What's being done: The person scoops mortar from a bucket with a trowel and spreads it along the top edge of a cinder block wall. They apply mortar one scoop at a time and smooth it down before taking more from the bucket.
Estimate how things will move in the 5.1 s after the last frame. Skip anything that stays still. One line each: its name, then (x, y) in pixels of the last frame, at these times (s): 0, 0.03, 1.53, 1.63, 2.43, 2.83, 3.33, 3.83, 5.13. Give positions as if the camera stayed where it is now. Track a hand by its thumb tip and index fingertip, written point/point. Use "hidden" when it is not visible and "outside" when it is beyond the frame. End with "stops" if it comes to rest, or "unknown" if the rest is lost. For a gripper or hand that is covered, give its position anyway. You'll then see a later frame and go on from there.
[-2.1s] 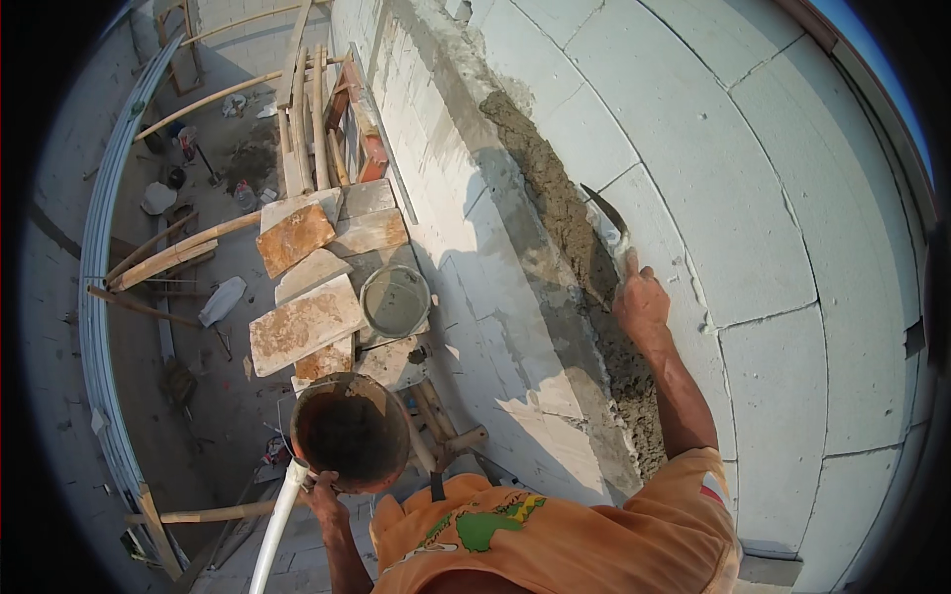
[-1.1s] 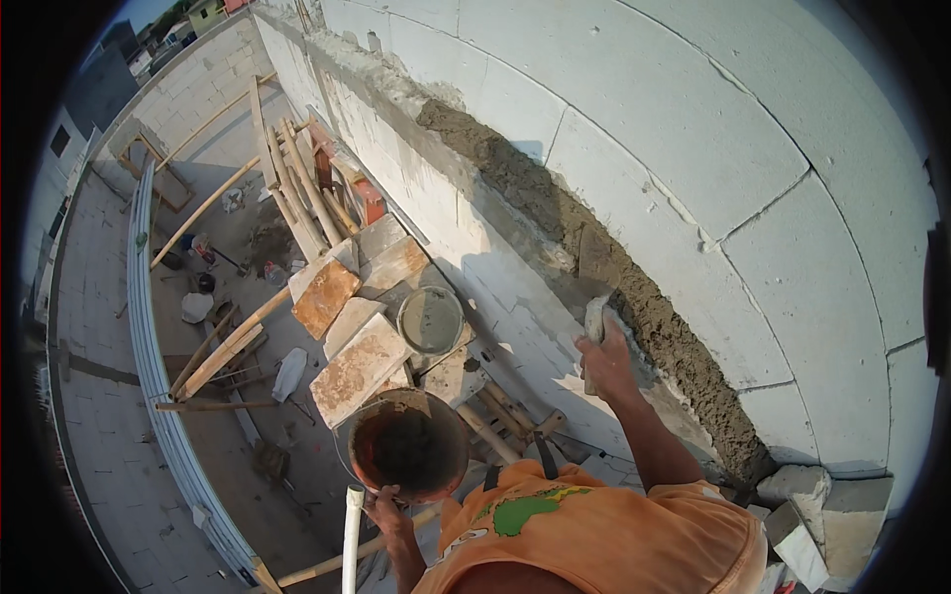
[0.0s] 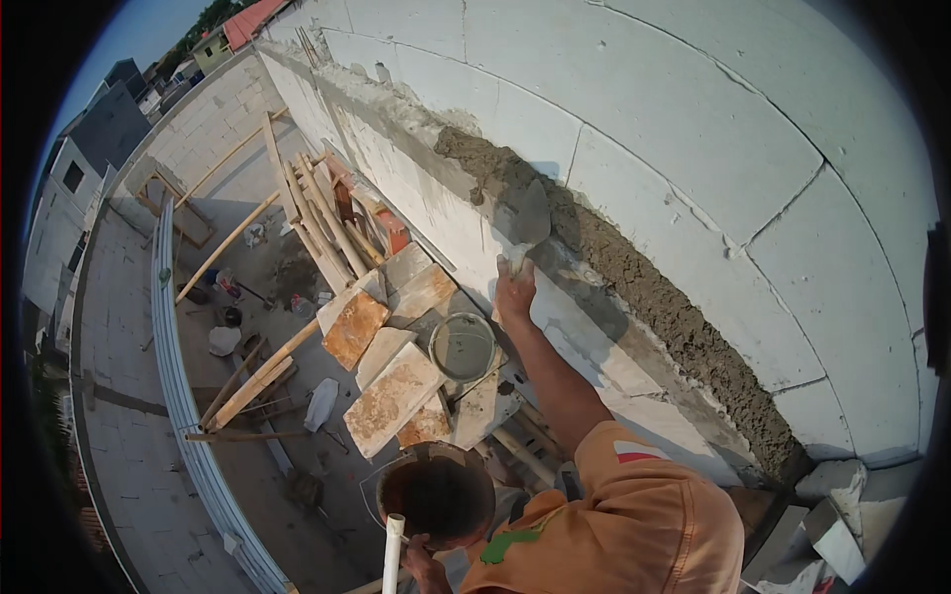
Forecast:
orange mortar bucket: (435, 495) (436, 495) (501, 441) (522, 429) (563, 422) (549, 424) (521, 431) (511, 431) (512, 448)
pointed masonry trowel: (522, 232) (539, 237) (678, 400) (667, 406) (564, 424) (563, 447) (693, 292) (637, 281) (710, 371)
left hand: (428, 543)/(411, 533) (428, 543)/(412, 532) (475, 479)/(465, 465) (489, 467)/(482, 459) (528, 469)/(522, 449) (512, 467)/(512, 467) (493, 474)/(491, 476) (484, 472)/(479, 476) (496, 479)/(490, 487)
right hand: (495, 256)/(509, 258) (506, 263)/(520, 264) (659, 445)/(669, 433) (654, 450)/(667, 429) (577, 456)/(582, 438) (594, 476)/(594, 471) (682, 367)/(687, 334) (642, 323)/(644, 318) (715, 399)/(709, 391)

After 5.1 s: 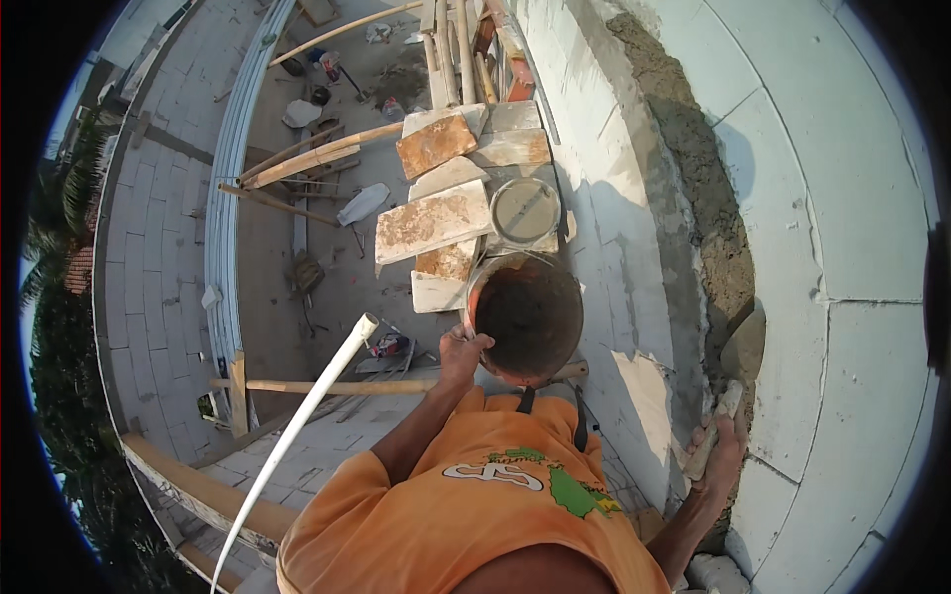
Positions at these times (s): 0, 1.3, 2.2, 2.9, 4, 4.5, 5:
orange mortar bucket: (523, 316) (511, 303) (504, 315) (504, 306) (461, 321) (447, 326) (452, 322)
pointed masonry trowel: (736, 377) (730, 389) (732, 367) (839, 345) (837, 272) (858, 241) (809, 239)
left hand: (489, 335)/(479, 340) (471, 317)/(470, 305) (466, 328)/(466, 315) (465, 330)/(460, 323) (426, 346)/(421, 342) (417, 353)/(414, 345) (421, 350)/(416, 348)
right hand: (723, 406)/(721, 395) (710, 419)/(703, 415) (708, 392)/(706, 389) (778, 385)/(805, 375) (790, 327)/(822, 313) (807, 293)/(836, 287) (776, 294)/(800, 288)

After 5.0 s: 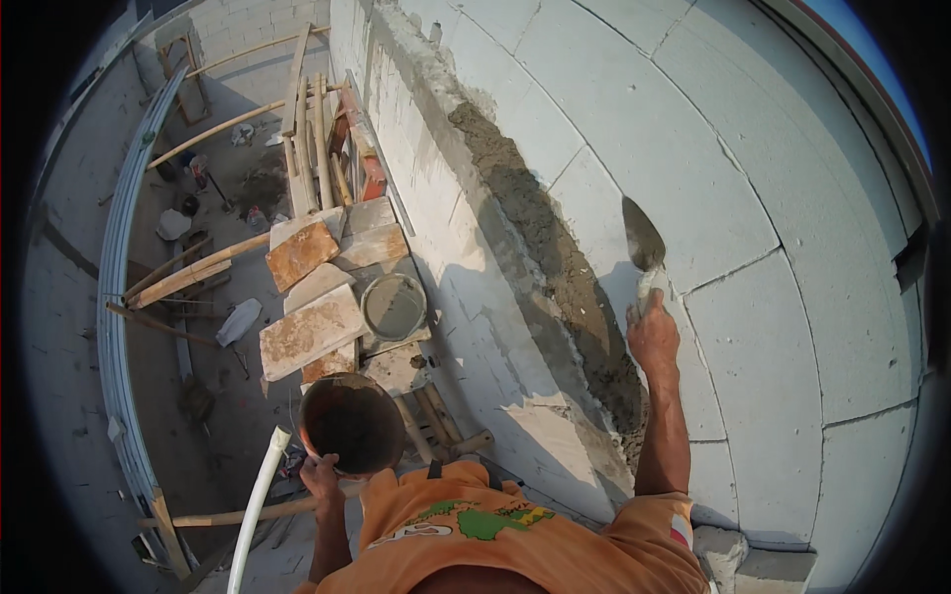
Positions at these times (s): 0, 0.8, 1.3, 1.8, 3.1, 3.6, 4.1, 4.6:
orange mortar bucket: (352, 425) (347, 419) (339, 424) (342, 429) (345, 419) (375, 396) (416, 391) (475, 396)
pointed masonry trowel: (648, 258) (546, 233) (527, 183) (524, 196) (585, 330) (611, 410) (652, 506) (572, 446)
left hand: (332, 456)/(327, 456) (330, 452)/(324, 447) (323, 459)/(317, 456) (330, 463)/(326, 464) (328, 451)/(322, 448) (347, 420)/(340, 416) (384, 399)/(377, 391) (431, 406)/(430, 401)
right hand: (631, 313)/(651, 299) (544, 246)/(543, 253) (529, 198)/(526, 201) (527, 198)/(524, 206) (580, 348)/(576, 350) (595, 432)/(590, 429) (629, 523)/(620, 519) (555, 494)/(577, 471)

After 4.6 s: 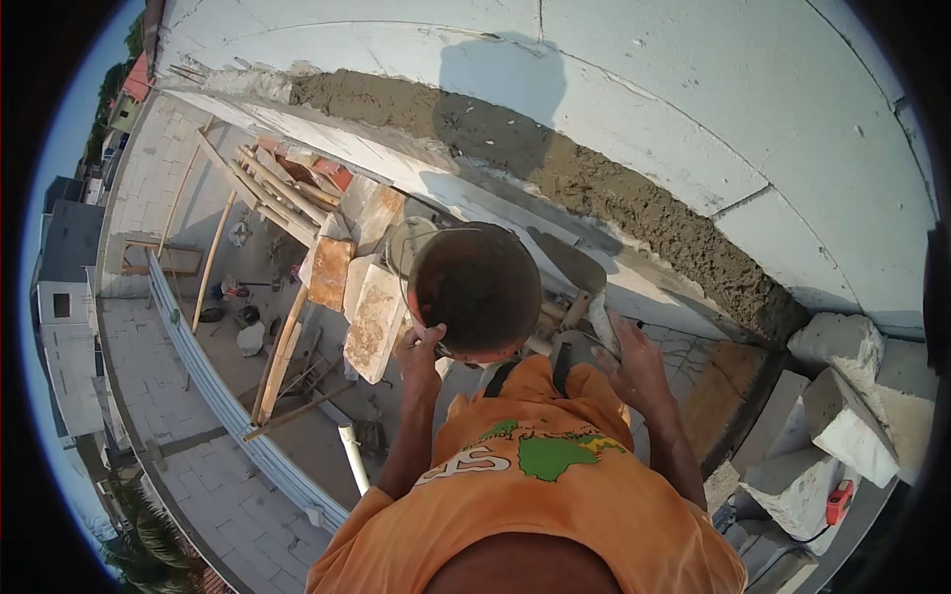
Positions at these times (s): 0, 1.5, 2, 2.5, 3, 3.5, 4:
pointed masonry trowel: (587, 285) (562, 288) (752, 266) (686, 303) (662, 294) (699, 286) (737, 319)
left hand: (437, 329)/(436, 325) (431, 324)/(430, 318) (428, 324)/(428, 315) (430, 327)/(429, 318) (429, 317)/(429, 309) (441, 309)/(441, 302) (447, 321)/(448, 326)
right hand: (598, 351)/(612, 311) (602, 360)/(592, 321) (730, 335)/(757, 298) (660, 353)/(670, 350) (641, 340)/(650, 342) (685, 318)/(671, 331) (727, 355)/(706, 357)

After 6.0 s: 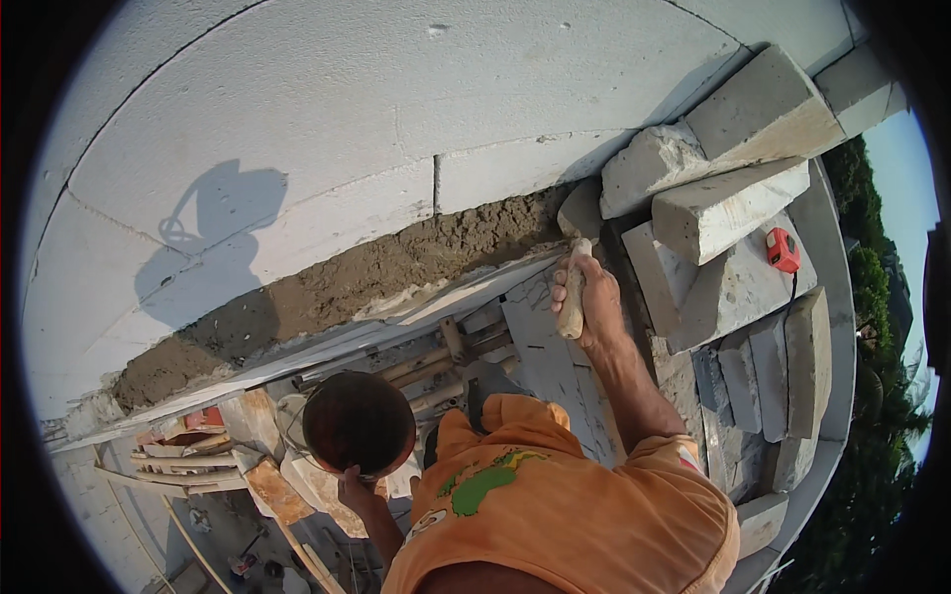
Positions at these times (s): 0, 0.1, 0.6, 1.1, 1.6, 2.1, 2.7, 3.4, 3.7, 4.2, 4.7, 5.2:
orange mortar bucket: (358, 425) (356, 429) (354, 441) (343, 441) (355, 436) (350, 427) (353, 429) (352, 429) (345, 432) (344, 446) (341, 462) (327, 484)
pointed masonry trowel: (581, 235) (570, 228) (448, 298) (370, 338) (507, 274) (557, 262) (561, 272) (521, 282) (443, 327) (349, 394) (373, 458) (311, 467)
left hand: (354, 471)/(352, 467) (354, 472)/(351, 467) (360, 483)/(360, 481) (355, 486)/(351, 482) (351, 479)/(351, 475) (343, 471)/(343, 467) (351, 479)/(346, 474) (352, 474)/(350, 469) (355, 476)/(358, 478) (371, 475)/(379, 484) (370, 501)/(373, 501) (363, 514)/(361, 514)
right hand: (579, 255)/(566, 262) (570, 235)/(555, 246) (456, 327)/(452, 340) (398, 377)/(403, 355) (528, 319)/(536, 304) (554, 299)/(556, 294) (550, 307)/(546, 317) (519, 323)/(512, 332) (461, 356)/(466, 353) (375, 389)/(367, 378) (395, 449)/(391, 432) (344, 450)/(345, 446)

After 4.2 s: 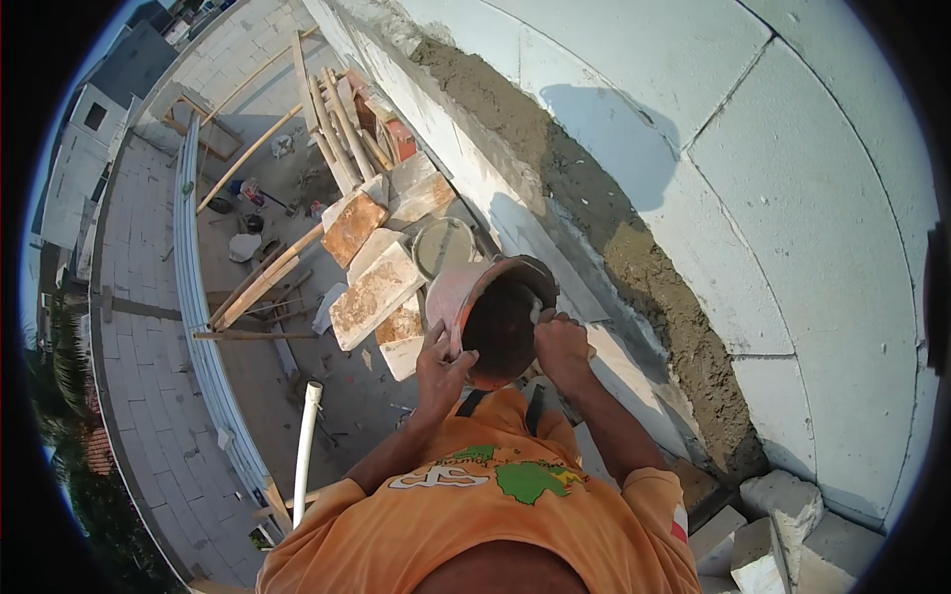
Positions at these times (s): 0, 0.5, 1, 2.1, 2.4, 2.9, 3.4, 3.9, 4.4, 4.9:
orange mortar bucket: (492, 319) (474, 319) (432, 302) (383, 359) (386, 337) (387, 370) (384, 332) (393, 305) (389, 311) (380, 310)
pointed masonry trowel: (536, 310) (473, 345) (459, 287) (451, 48) (443, 57) (437, 100) (472, 153) (414, 273) (405, 273) (410, 304)
left hand: (469, 353)/(458, 361) (438, 356)/(437, 358) (407, 344)/(407, 342) (373, 405)/(370, 403) (374, 382)/(370, 380) (373, 412)/(372, 409) (369, 377)/(365, 376) (378, 352)/(371, 338) (373, 359)/(367, 341) (375, 362)/(352, 338)
right hand: (550, 336)/(557, 325) (492, 367)/(506, 359) (499, 325)/(497, 322) (473, 69)/(477, 55) (452, 79)/(462, 70) (424, 123)/(431, 122) (474, 196)/(485, 195) (454, 300)/(442, 273) (443, 300)/(434, 279) (443, 318)/(428, 294)

